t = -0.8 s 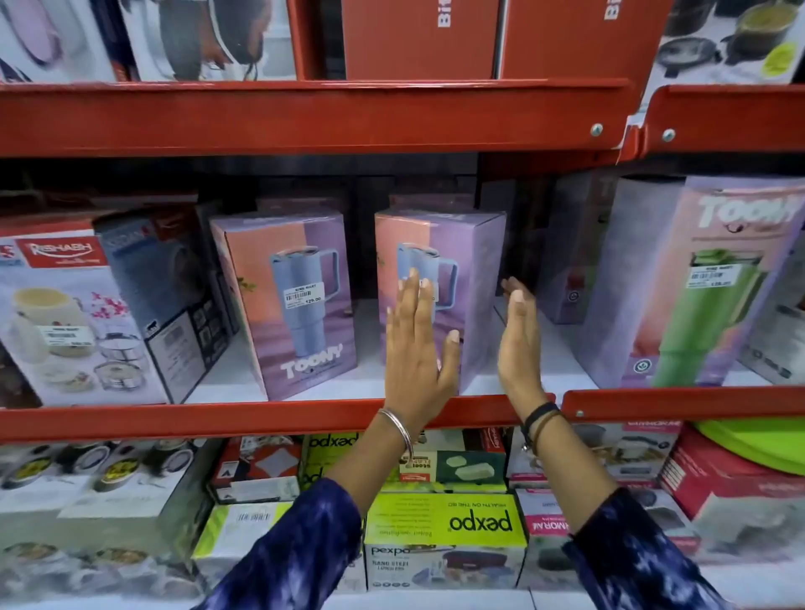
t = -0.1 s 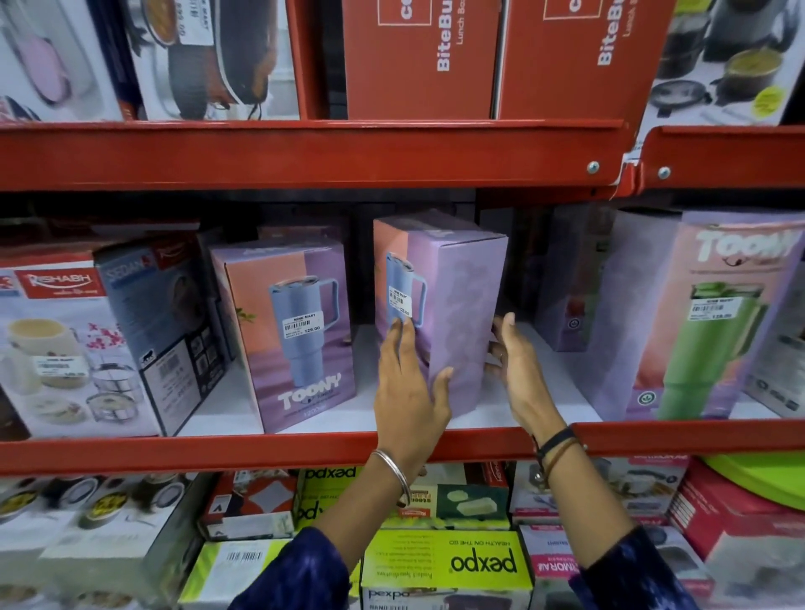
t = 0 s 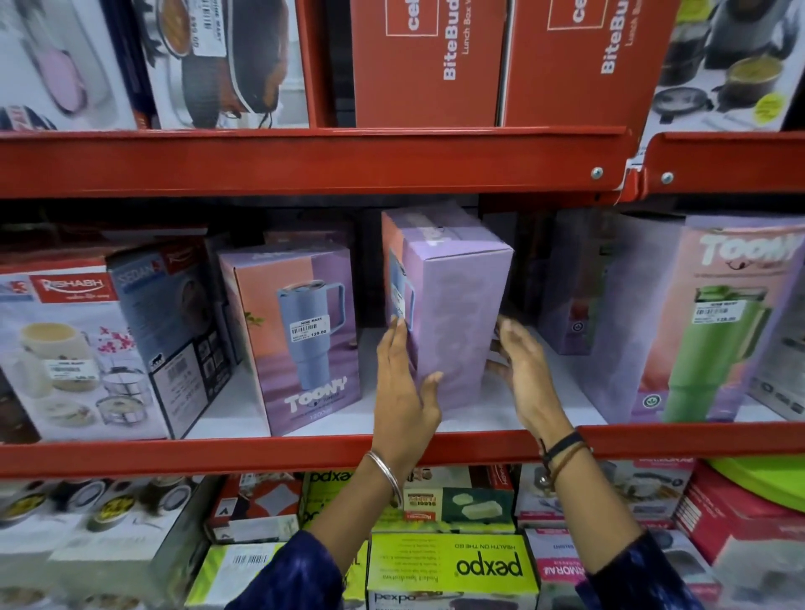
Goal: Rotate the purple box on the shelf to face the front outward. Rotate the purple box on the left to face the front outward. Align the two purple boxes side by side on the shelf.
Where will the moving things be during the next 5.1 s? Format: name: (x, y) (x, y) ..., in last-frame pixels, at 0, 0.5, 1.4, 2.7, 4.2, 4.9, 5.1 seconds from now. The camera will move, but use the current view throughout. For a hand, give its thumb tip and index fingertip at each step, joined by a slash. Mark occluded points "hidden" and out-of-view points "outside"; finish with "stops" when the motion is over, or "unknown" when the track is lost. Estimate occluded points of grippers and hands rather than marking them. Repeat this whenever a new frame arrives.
purple Toony tumbler box: (448, 308) (451, 303) (451, 319) (453, 331) stops
left hand: (439, 367)/(404, 317) (403, 361)/(386, 306) (402, 318)/(400, 292) (201, 318)/(231, 308) (165, 316)/(233, 300) (168, 346)/(237, 325) (159, 356)/(232, 336)
right hand: (500, 322)/(479, 313) (472, 337)/(493, 289) (512, 334)/(498, 317) (259, 379)/(293, 340) (310, 355)/(335, 321) (376, 339)/(347, 342) (380, 351)/(347, 350)

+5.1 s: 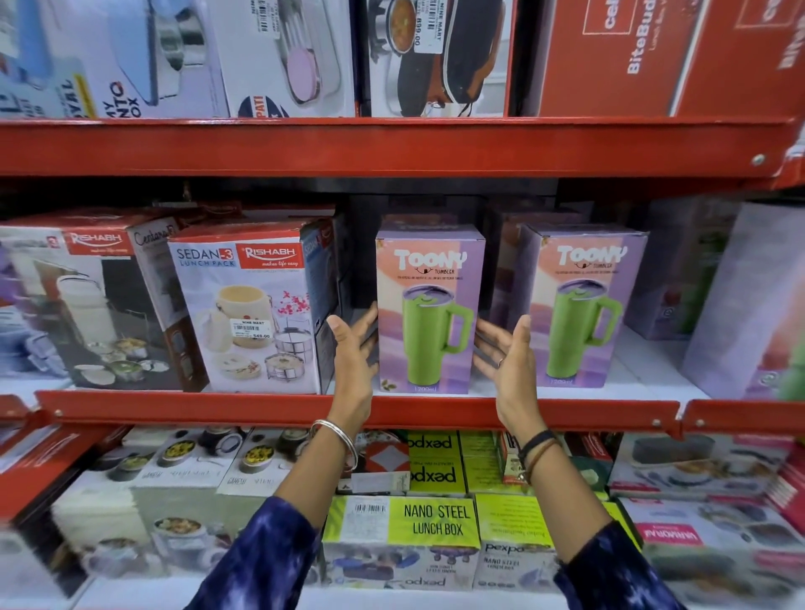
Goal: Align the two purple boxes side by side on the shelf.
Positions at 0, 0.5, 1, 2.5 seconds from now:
left hand: (332, 318)/(377, 305) (325, 334)/(378, 315) (481, 346)/(490, 316) (549, 342)/(529, 321)
right hand: (520, 321)/(475, 322) (529, 332)/(482, 332) (640, 335)/(587, 327) (683, 345)/(625, 338)

